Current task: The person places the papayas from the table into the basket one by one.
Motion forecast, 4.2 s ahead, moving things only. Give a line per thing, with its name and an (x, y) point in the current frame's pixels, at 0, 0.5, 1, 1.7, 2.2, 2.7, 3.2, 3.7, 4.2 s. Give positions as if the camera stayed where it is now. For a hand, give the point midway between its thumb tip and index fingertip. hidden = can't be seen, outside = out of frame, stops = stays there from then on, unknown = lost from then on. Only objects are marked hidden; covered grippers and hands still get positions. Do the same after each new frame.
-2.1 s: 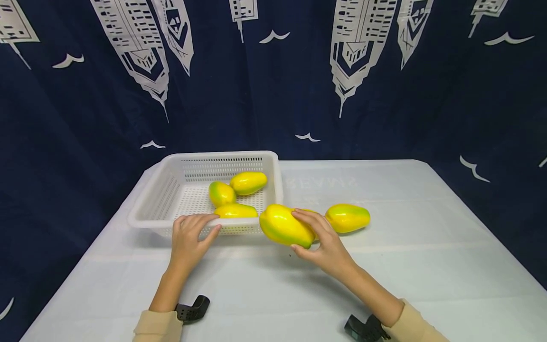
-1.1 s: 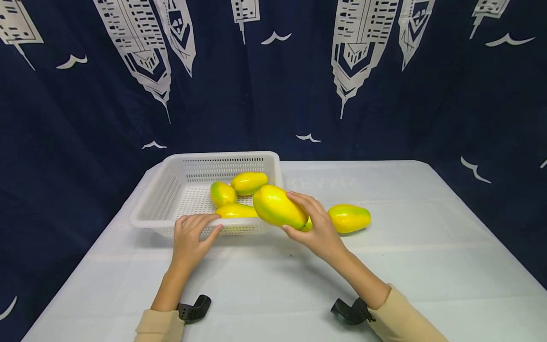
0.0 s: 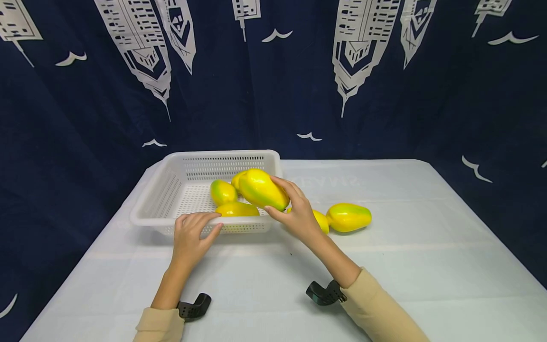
yellow-green papaya: (264, 191) (259, 188) (253, 190) (253, 196) (259, 191) (252, 195) stops
right hand: (274, 192) (268, 189) (263, 191) (262, 195) (265, 194) (268, 192) (270, 192) (272, 197) (279, 199)

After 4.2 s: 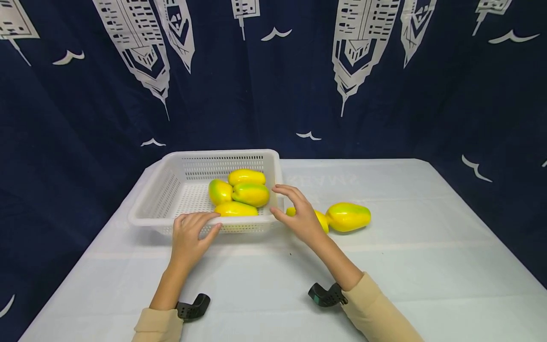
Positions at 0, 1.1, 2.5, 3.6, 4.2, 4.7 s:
right hand: (278, 199) (302, 207) (321, 219) (321, 225) stops

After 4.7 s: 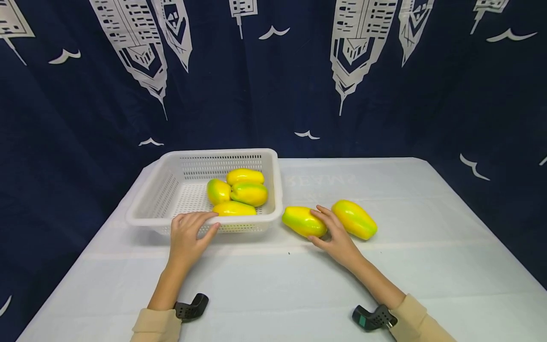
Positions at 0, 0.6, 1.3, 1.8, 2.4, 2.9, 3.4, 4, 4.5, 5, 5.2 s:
yellow-green papaya: (304, 221) (306, 221) (307, 219) (306, 215) (310, 210) (313, 207) (314, 204) (313, 203) stops
right hand: (315, 225) (316, 224) (319, 220) (317, 215) (322, 210) (325, 205) stops

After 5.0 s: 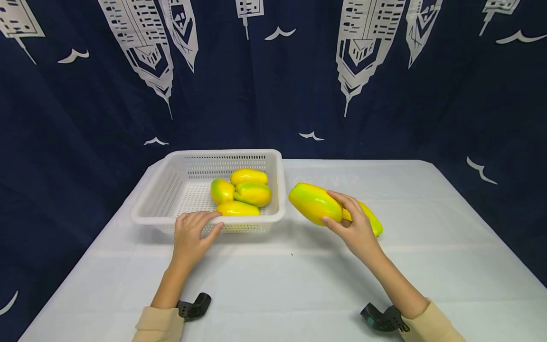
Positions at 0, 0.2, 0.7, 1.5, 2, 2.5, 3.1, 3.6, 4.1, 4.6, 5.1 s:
yellow-green papaya: (315, 204) (314, 204) (302, 200) (285, 194) (276, 193) (267, 192) (260, 195) (255, 195) (254, 201) stops
right hand: (332, 204) (330, 204) (318, 200) (300, 194) (291, 192) (280, 191) (274, 193) (268, 195) (268, 202) (276, 202) (289, 201)

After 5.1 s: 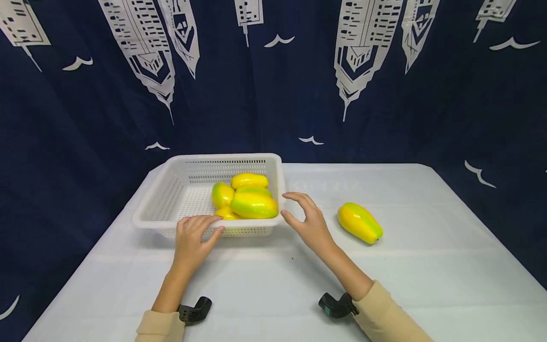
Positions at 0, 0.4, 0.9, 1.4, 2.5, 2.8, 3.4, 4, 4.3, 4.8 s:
right hand: (289, 204) (295, 199) (299, 198) (305, 198) (327, 200) (334, 202) (346, 208) (361, 213) (366, 213) (369, 214)

